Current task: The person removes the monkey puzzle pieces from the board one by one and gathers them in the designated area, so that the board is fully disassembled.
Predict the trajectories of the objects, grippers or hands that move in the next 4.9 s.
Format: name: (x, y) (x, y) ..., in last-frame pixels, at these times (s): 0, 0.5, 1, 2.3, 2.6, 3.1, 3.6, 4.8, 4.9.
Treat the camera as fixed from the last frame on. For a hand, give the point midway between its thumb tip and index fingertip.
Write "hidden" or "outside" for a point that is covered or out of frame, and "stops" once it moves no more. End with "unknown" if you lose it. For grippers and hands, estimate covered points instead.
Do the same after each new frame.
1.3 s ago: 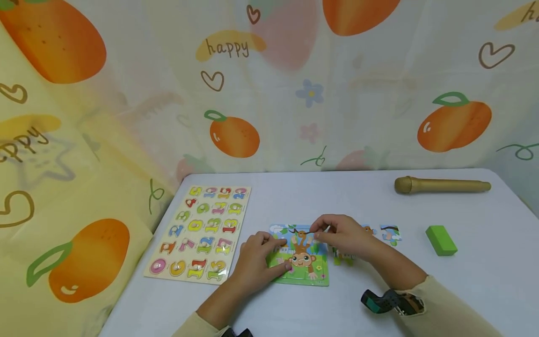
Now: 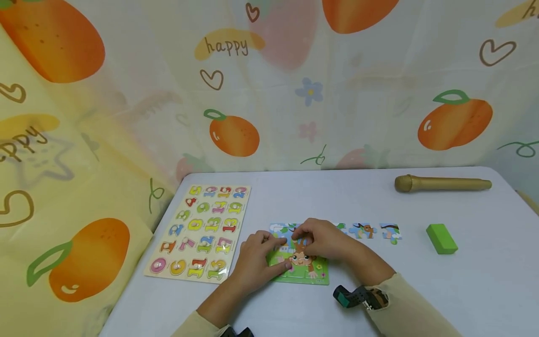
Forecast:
jigsaw piece with monkey body and eye: (299, 254) (299, 253) (299, 252) (301, 252) (306, 245) (325, 238) (345, 246) (369, 256) (369, 256)
right hand: (294, 243) (296, 243) (298, 242) (295, 233) (300, 228) (318, 222) (336, 227) (361, 244) (360, 244)

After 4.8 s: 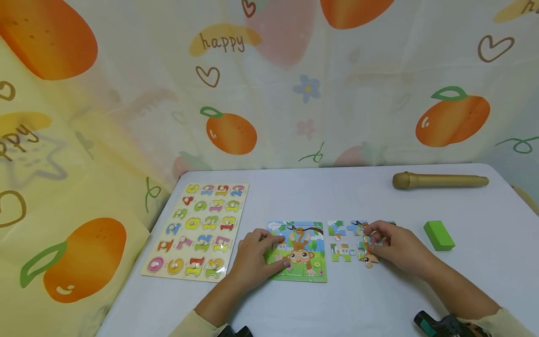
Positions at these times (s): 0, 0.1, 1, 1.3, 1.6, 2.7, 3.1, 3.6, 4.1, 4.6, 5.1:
jigsaw piece with monkey ear and trees: (315, 248) (315, 248) (315, 248) (315, 248) (315, 248) (315, 248) (314, 247) (313, 246) (309, 248) (316, 246) (342, 247)
left hand: (282, 249) (282, 250) (282, 249) (287, 246) (293, 250) (300, 247) stops
right hand: (359, 242) (358, 241) (359, 241) (351, 235) (338, 235) (300, 246) (301, 248) (302, 246) (304, 242) (312, 239) (335, 238)

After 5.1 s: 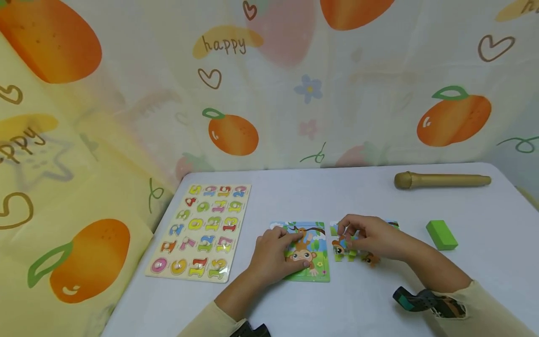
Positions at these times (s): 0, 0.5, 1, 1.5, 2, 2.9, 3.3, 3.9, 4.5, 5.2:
jigsaw piece with monkey ear and trees: (344, 247) (371, 250) (395, 254) (397, 253) (394, 254) hidden hidden (394, 255) stops
left hand: (302, 247) (302, 248) (301, 248) (302, 247) (302, 248) (288, 253) (277, 255) (277, 261) stops
right hand: (337, 238) (366, 240) (386, 245) (388, 248) (388, 248) (354, 247) (331, 246) (287, 253) (276, 257) (278, 257)

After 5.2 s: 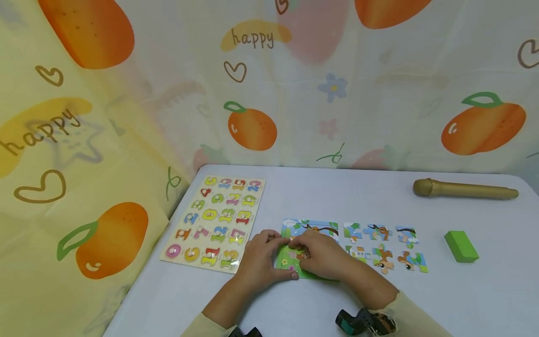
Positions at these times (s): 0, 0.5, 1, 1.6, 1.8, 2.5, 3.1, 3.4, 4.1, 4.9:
green corner jigsaw piece with flowers: (287, 261) (288, 260) (288, 260) (290, 256) (292, 252) (322, 254) (353, 276) (357, 279) (358, 280) (358, 286)
right hand: (291, 254) (293, 253) (289, 252) (289, 244) (292, 241) (321, 242) (348, 262) (353, 266) (352, 269) (348, 255)

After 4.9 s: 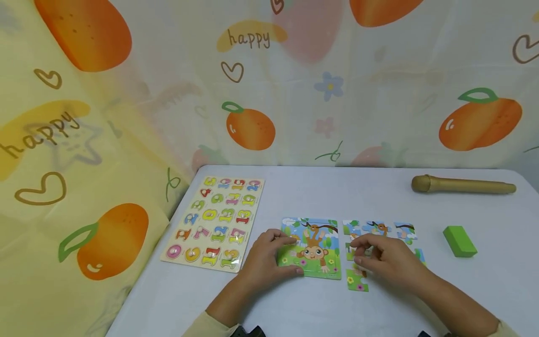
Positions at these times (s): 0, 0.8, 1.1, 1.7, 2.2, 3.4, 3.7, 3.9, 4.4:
green edge jigsaw piece with monkey chin: (311, 267) (311, 267) (311, 267) (311, 267) (310, 265) (306, 264) (307, 263) (308, 259) (329, 263)
right hand: (347, 252) (306, 248) (299, 251) (305, 258) (307, 257) (302, 256) (301, 254) (301, 251) (322, 252)

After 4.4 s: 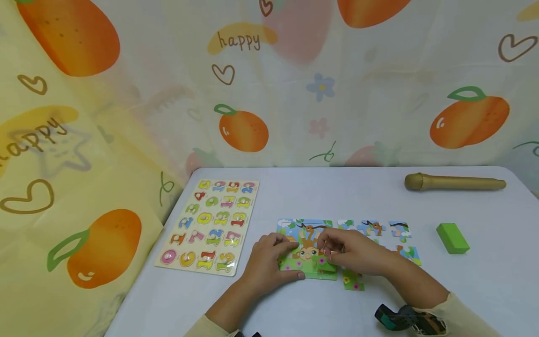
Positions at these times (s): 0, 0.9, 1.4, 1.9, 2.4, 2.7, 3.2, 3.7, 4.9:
green edge jigsaw piece with monkey chin: (324, 263) (377, 278) (380, 281) (381, 282) (383, 287) stops
green corner jigsaw piece with monkey hand: (326, 275) (326, 275) (326, 275) (326, 275) (326, 275) (326, 275) (326, 275) (326, 263) (328, 262)
left hand: (297, 259) (297, 259) (297, 259) (297, 259) (303, 260) (309, 259) stops
right hand: (318, 253) (368, 268) (371, 273) (373, 271) (352, 259) (331, 256) (313, 255) (313, 261) (320, 256)

